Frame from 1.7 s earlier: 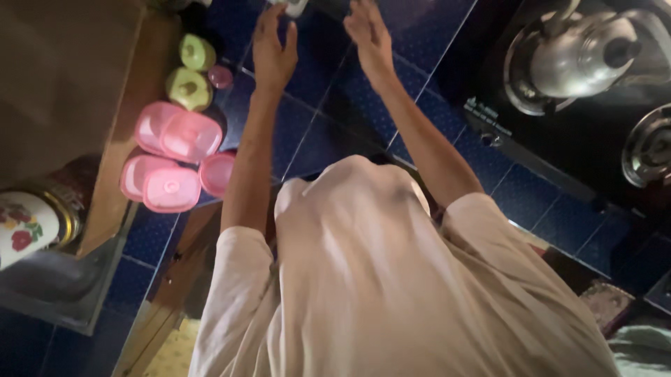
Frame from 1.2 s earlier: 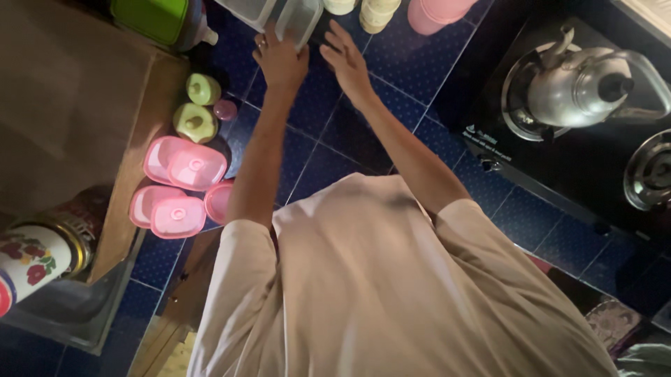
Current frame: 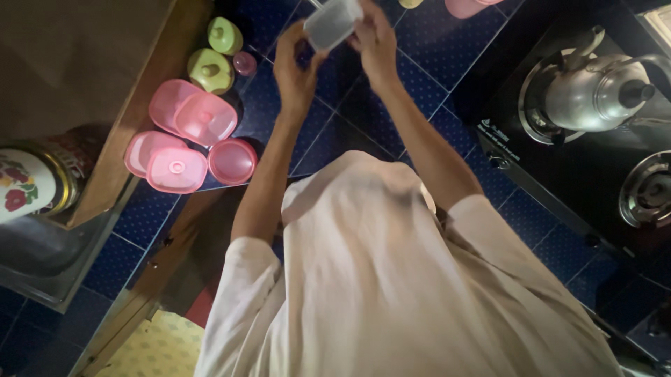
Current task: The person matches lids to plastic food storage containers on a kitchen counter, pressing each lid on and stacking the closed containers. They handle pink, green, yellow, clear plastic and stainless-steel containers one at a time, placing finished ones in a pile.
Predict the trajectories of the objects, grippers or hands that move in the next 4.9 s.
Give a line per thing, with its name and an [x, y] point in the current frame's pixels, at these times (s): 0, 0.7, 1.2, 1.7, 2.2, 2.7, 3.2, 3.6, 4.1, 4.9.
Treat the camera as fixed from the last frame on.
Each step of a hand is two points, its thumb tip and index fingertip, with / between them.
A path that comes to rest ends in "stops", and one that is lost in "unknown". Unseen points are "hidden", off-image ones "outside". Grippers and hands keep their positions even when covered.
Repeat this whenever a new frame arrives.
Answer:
small translucent plastic container: [332, 23] outside [329, 9] outside stops
white square plastic container: outside outside outside outside [310, 87] [309, 106] [323, 107] [323, 92] stops
left hand: [324, 52]/[305, 29] [318, 13]/[309, 2] [294, 16]/[276, 2] outside [283, 115]/[275, 93] [287, 131]/[273, 113] [290, 119]/[299, 116] [253, 8]/outside outside outside
right hand: [360, 20]/[357, 4] outside outside outside [357, 109]/[353, 80] [354, 114]/[350, 91] [344, 77]/[337, 65] outside outside outside

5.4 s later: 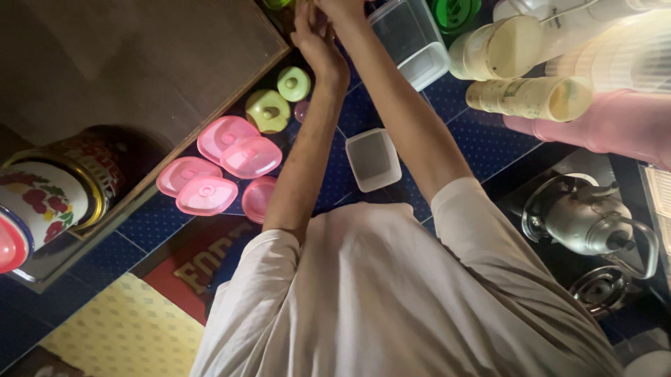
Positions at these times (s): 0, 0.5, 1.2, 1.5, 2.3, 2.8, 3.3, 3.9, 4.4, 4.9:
white square plastic container: [373, 159] [373, 159] [373, 159] [373, 159] [350, 148] [343, 163] [341, 165] [338, 159] [345, 149] [351, 142]
green plastic lid: [279, 3] [310, 31] [339, 144] [350, 153] [354, 153] [346, 171] [344, 173] [341, 164] [349, 159] [355, 145]
left hand: [299, 14]/outside [295, 22]/[286, 7] [303, 118]/[309, 112] [311, 139]/[312, 126] [321, 140]/[314, 122] [319, 138]/[319, 127] [332, 135]/[331, 130] [332, 130]/[327, 126] [308, 144]/[301, 138] [335, 111]/[330, 110]

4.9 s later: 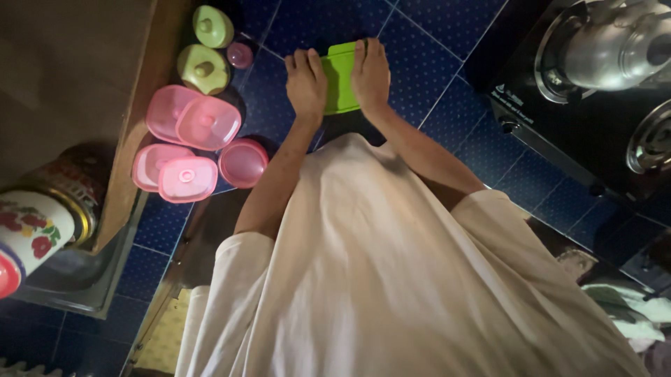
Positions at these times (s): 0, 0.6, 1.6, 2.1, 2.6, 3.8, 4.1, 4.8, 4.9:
white square plastic container: [341, 84] [339, 86] [351, 192] [349, 171] [351, 152] [318, 111] [323, 167] [330, 193] [344, 182]
green plastic lid: [340, 79] [339, 81] [360, 261] [352, 230] [344, 220] [312, 157] [324, 209] [332, 257] [345, 240]
left hand: [312, 52]/[309, 57] [313, 51]/[307, 53] [305, 190]/[301, 168] [320, 222]/[292, 139] [342, 162]/[320, 139] [252, 154]/[252, 111] [265, 243]/[225, 120] [292, 268]/[270, 172] [338, 252]/[283, 156]
right hand: [361, 43]/[364, 43] [352, 42]/[358, 43] [398, 196]/[401, 174] [385, 254]/[397, 164] [361, 249]/[391, 158] [335, 199]/[373, 104] [350, 219]/[410, 139] [391, 276]/[387, 164] [369, 260]/[383, 140]

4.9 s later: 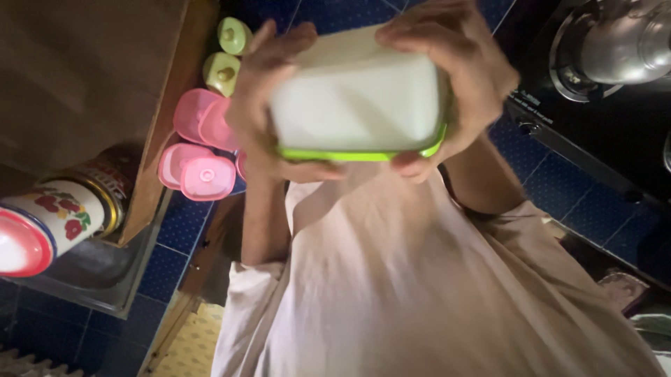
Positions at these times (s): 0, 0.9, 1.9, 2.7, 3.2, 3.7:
white square plastic container: [356, 94] [348, 39] [292, 49] [135, 71] [115, 65] [126, 66]
green plastic lid: [359, 155] [358, 86] [286, 40] [128, 67] [111, 63] [122, 65]
left hand: [352, 172]/[296, 60] [324, 123]/[294, 15] [232, 59]/[218, 26] [73, 109]/[67, 95] [83, 97]/[73, 94] [119, 92]/[104, 93]
right hand: [384, 181]/[394, 40] [418, 100]/outside outside [130, 22]/[132, 1] [96, 27]/[94, 15] [114, 32]/[109, 26]

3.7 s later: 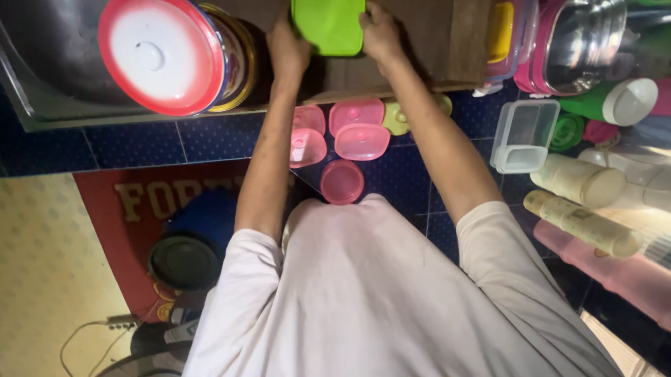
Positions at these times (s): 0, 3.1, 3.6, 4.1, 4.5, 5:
white square plastic container: [328, 25] [331, 13] [305, 11] [206, 8] [218, 9] [220, 15]
green plastic lid: [328, 21] [333, 8] [304, 5] [204, 4] [217, 6] [218, 12]
right hand: [363, 15]/[362, 3] outside [327, 17]/outside [235, 8]/outside [234, 34]/outside [242, 32]/[251, 7]

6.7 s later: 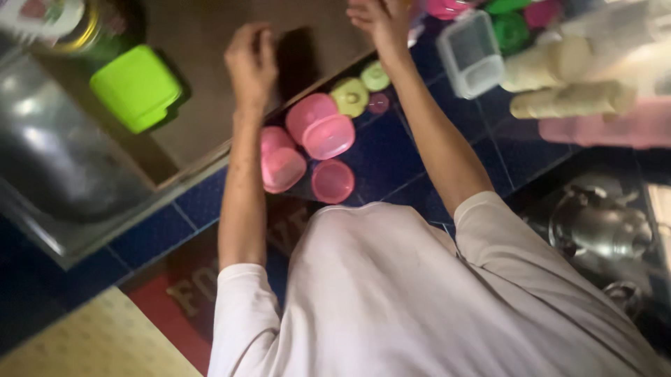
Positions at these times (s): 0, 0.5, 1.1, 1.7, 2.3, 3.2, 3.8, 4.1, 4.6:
small translucent plastic container: [481, 76] [481, 76] [481, 76] [481, 76] [481, 76] [481, 76] [470, 65] [502, 54] [505, 122]
small yellow lid: [367, 1] outside [366, 5] [420, 77] [397, 144] [406, 144] stops
left hand: [263, 33]/[264, 27] outside outside [411, 76]/[414, 58] [391, 153]/[388, 139] [467, 83]/[472, 57] [458, 61]/[462, 55] [486, 55]/[490, 47] [484, 128]/[493, 114]
right hand: outside [415, 12]/[409, 9] [410, 2]/[393, 5] [466, 93]/[460, 80] [421, 161]/[424, 149] [481, 83]/[488, 74] [474, 71]/[488, 61] [500, 69]/[521, 58] [501, 139]/[534, 123]

